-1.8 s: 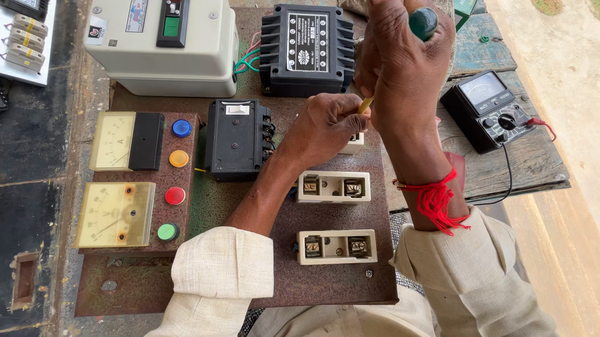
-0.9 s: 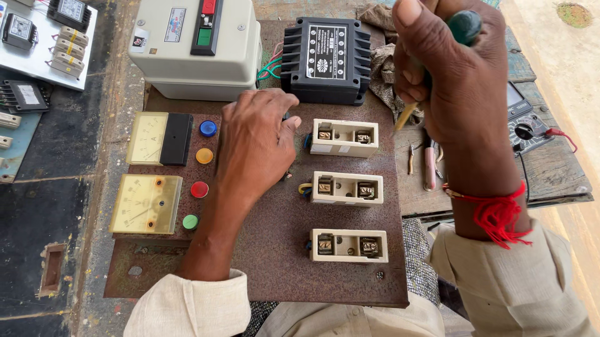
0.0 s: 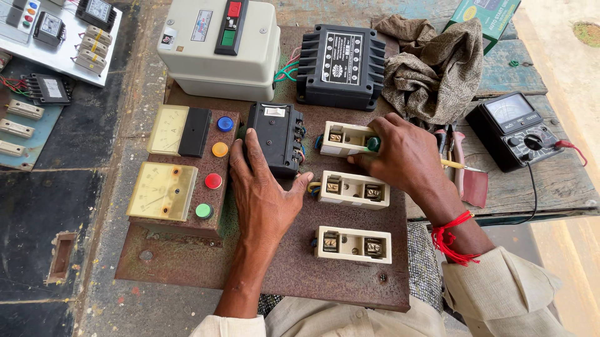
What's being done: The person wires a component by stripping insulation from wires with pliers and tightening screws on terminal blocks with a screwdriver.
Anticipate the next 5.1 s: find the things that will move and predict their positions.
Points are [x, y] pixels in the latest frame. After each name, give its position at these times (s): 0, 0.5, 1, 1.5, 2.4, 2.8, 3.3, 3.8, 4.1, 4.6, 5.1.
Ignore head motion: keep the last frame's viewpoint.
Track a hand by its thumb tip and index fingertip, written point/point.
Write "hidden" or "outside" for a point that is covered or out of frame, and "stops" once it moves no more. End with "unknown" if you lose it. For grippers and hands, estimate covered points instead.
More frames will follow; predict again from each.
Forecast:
green-handled screwdriver with yellow shaft: [427, 157] [422, 172] [417, 179] [415, 112] [312, 220] [341, 204] [296, 205] [350, 173] [379, 160] [390, 131] [353, 107]
left hand: [310, 176]/[248, 130] [296, 178]/[246, 125] [298, 178]/[252, 126] [305, 167]/[263, 120] [310, 149]/[268, 118] [310, 152]/[269, 117] [314, 156]/[270, 117] [306, 158]/[271, 118] [303, 159]/[272, 118] [311, 167]/[302, 129] [305, 168]/[301, 141]
right hand: [351, 161]/[372, 132] [346, 169]/[375, 144] [349, 171]/[376, 143] [507, 53]/[461, 95] [274, 275]/[309, 252] [327, 255]/[333, 233] [260, 240]/[279, 237] [372, 173]/[360, 194] [434, 139]/[415, 167] [469, 89]/[434, 127] [409, 28]/[368, 75]

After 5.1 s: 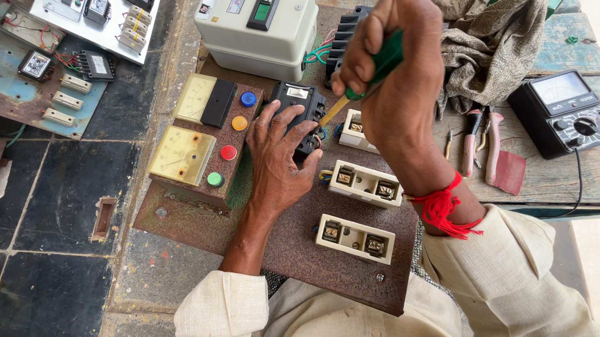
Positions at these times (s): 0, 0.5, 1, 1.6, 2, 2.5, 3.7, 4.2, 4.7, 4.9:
green-handled screwdriver with yellow shaft: [358, 89] [309, 82] [298, 84] [286, 88] [283, 85] [282, 88] [300, 84] [294, 81] [288, 83] [258, 87]
left hand: [317, 155]/[313, 127] [311, 125]/[307, 101] [319, 119]/[318, 111] [314, 119]/[311, 115] [316, 113]/[301, 114] [316, 115]/[304, 109] [323, 120]/[313, 116] [323, 116]/[313, 114] [321, 118]/[312, 115] [313, 106]/[307, 105]
right hand: outside/[377, 55] outside/[302, 39] [264, 4]/[279, 66] [301, 54]/[306, 81] [323, 152]/[323, 141] [324, 152]/[328, 141] [329, 150]/[330, 144] [328, 139]/[330, 125] [327, 136]/[331, 131] [326, 138]/[329, 133]

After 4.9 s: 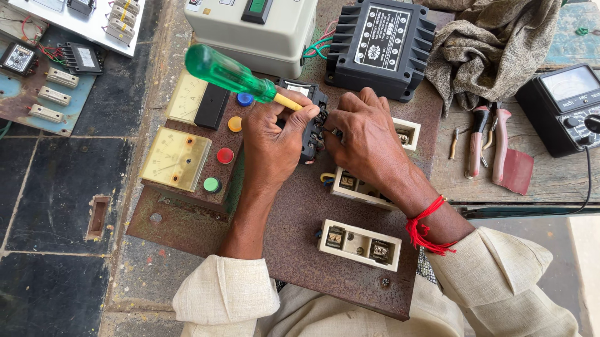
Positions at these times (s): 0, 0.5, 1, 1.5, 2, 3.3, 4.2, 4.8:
green-handled screwdriver with yellow shaft: [258, 88] [308, 88] [320, 82] [319, 72] hidden [321, 70] [307, 65] [252, 59]
left hand: [316, 107]/[310, 106] [327, 114]/[321, 109] [332, 114]/[321, 107] [328, 111]/[318, 107] [318, 105]/[319, 100] [332, 115]/[327, 110] [326, 107]/[322, 106] [311, 96]/[310, 100]
right hand: [329, 139]/[332, 134] [330, 138]/[331, 127] [332, 141]/[333, 127] outside/[289, 25] outside/[293, 72] outside/[307, 42] [335, 90]/[335, 84] [335, 129]/[336, 120]

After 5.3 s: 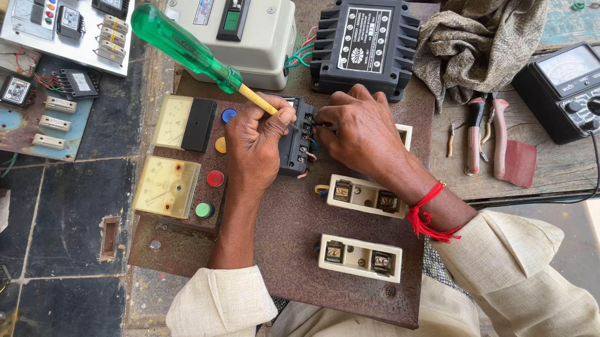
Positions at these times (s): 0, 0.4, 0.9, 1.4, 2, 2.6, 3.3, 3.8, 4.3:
green-handled screwdriver with yellow shaft: [225, 77] [234, 93] [282, 62] [292, 64] [312, 63] [301, 54] [298, 62] [295, 70] [314, 63]
left hand: [291, 110]/[291, 111] [302, 107]/[300, 107] [317, 100]/[306, 99] [322, 104]/[311, 100] [323, 103]/[317, 91] [315, 100]/[320, 81] [321, 98]/[307, 98] [325, 101]/[310, 93] [319, 98]/[323, 88]
right hand: [323, 133]/[320, 123] [333, 121]/[324, 112] [347, 105]/[336, 93] [341, 87]/[328, 80] outside/[301, 53] outside/[276, 56] [328, 120]/[323, 116] [326, 138]/[328, 127] [326, 105]/[325, 27]

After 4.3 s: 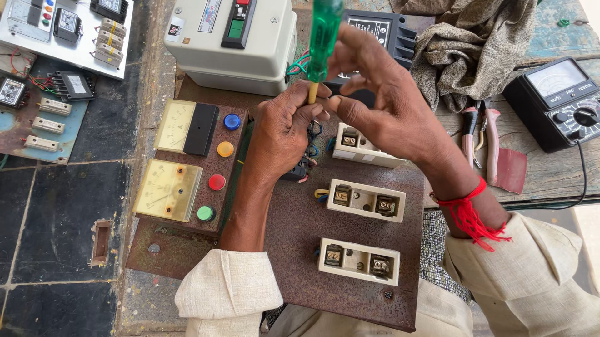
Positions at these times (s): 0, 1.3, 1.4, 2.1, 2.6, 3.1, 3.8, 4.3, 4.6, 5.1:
green-handled screwdriver with yellow shaft: [318, 67] [332, 60] [323, 65] [312, 70] [303, 80] [302, 83] [295, 94] [294, 87] [274, 83] [256, 87]
left hand: [322, 102]/[326, 92] [323, 104]/[323, 91] [323, 106]/[321, 94] [320, 108]/[318, 98] [318, 122]/[315, 116] [315, 123]/[314, 121] [313, 131]/[313, 112] [305, 120]/[308, 118] [296, 116]/[301, 115] [286, 117]/[291, 116]
right hand: [331, 108]/[332, 33] [314, 56]/outside [314, 58]/outside [298, 72]/[288, 23] [276, 78]/[281, 20] [263, 93]/[278, 34] [273, 17]/[288, 98] [319, 90]/[320, 94] [318, 157]/[319, 145] [320, 156]/[322, 141]

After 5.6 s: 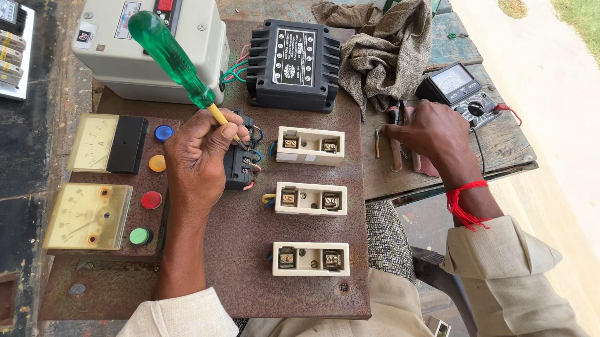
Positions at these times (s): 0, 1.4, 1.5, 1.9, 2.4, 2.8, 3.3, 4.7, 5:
green-handled screwdriver with yellow shaft: [199, 92] [207, 84] [207, 85] [211, 83] [212, 83] [210, 81] [214, 84] [206, 77] [208, 76]
pink-handled pliers: [403, 136] [305, 133] [303, 133] [299, 132] [298, 122] [302, 116] [307, 124] [312, 123] [304, 125]
left hand: [235, 125]/[239, 122] [237, 115]/[242, 111] [236, 115]/[244, 113] [239, 115]/[244, 112] [239, 115]/[245, 113] [239, 114]/[244, 111] [240, 115]/[244, 111] [240, 111]/[246, 108] [240, 110]/[246, 107]
right hand: [388, 131]/[420, 133] [358, 126]/[352, 104] [357, 122]/[347, 96] [354, 114]/[349, 93] [339, 107]/[346, 90] [326, 130]/[336, 109] [346, 125]/[323, 92] [359, 118]/[326, 91] [354, 113]/[327, 82]

